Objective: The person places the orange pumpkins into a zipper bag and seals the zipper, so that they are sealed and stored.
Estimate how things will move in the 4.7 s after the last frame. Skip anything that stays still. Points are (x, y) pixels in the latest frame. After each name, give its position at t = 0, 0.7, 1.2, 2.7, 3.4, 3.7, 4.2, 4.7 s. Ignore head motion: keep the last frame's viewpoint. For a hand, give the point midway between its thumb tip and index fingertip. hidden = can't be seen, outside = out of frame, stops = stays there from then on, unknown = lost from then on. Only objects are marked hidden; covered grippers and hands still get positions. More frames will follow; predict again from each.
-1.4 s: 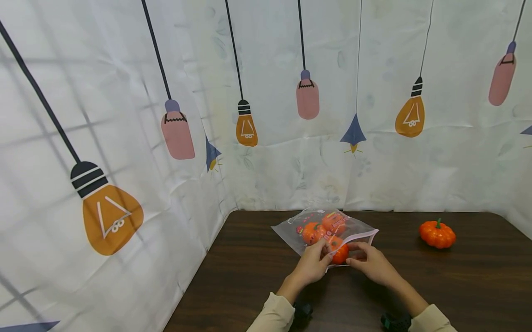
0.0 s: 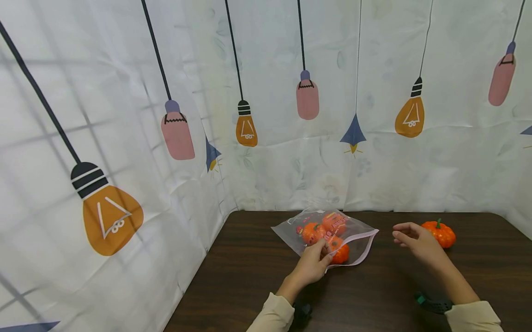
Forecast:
small orange pumpkin: (438, 235) (438, 235) (437, 234) (438, 236) (433, 238) (415, 238) (385, 241) (370, 253)
right hand: (389, 233) (434, 231) (446, 239) (441, 234) (437, 237) (419, 236) (385, 242) (368, 253)

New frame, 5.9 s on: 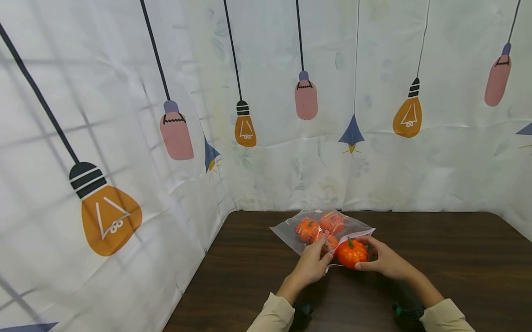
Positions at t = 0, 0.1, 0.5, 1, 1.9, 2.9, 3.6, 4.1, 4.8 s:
small orange pumpkin: (352, 254) (352, 254) (351, 255) (350, 252) (348, 246) (341, 232) (341, 232) (344, 229) (347, 226)
left hand: (325, 257) (325, 256) (325, 254) (326, 256) (327, 257) (328, 259) (332, 260) (336, 262) (339, 271)
right hand: (350, 253) (350, 254) (348, 254) (347, 252) (347, 251) (341, 251) (356, 241) (356, 235) (360, 242)

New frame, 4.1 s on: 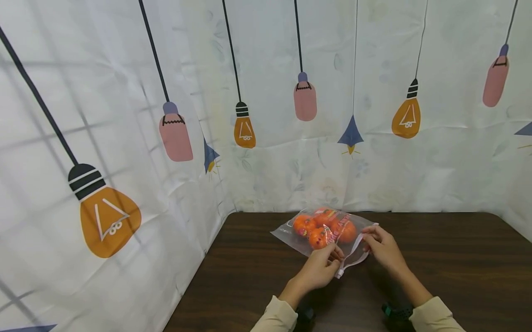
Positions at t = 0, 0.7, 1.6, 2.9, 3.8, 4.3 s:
left hand: (335, 263) (339, 271) (343, 274) (342, 259) stops
right hand: (356, 235) (360, 243) (362, 241) (355, 258) stops

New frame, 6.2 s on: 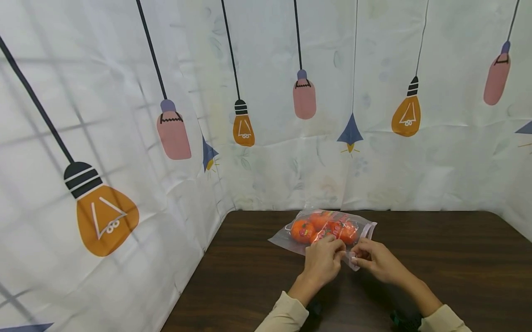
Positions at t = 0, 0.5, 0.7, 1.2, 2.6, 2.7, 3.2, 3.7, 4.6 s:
clear plastic zipper bag: (325, 233) (325, 233) (325, 233) (325, 233) (327, 234) (328, 234) (337, 234) (340, 234) (343, 234)
small orange pumpkin: (344, 231) (344, 232) (344, 232) (345, 230) (346, 229) (347, 228) (358, 232) (361, 233) (365, 234)
right hand: (345, 263) (347, 264) (349, 263) (358, 256) (361, 248) (363, 247) (374, 245) (377, 245) (383, 243)

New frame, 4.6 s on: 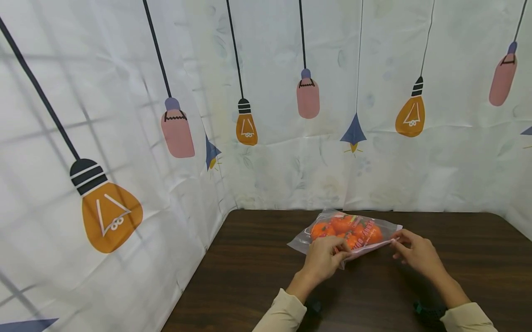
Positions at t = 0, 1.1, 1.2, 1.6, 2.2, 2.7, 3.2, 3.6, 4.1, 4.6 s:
clear plastic zipper bag: (346, 234) (349, 234) (349, 234) (349, 234) (350, 234) (350, 234) (351, 236) (352, 237) (351, 243) (353, 250)
left hand: (345, 257) (339, 252) (339, 252) (336, 249) (332, 247) (332, 247) (336, 253) (343, 264) (351, 283) (357, 289)
right hand: (385, 244) (395, 243) (395, 243) (397, 242) (403, 241) (403, 241) (404, 245) (405, 242) (400, 248) (398, 250)

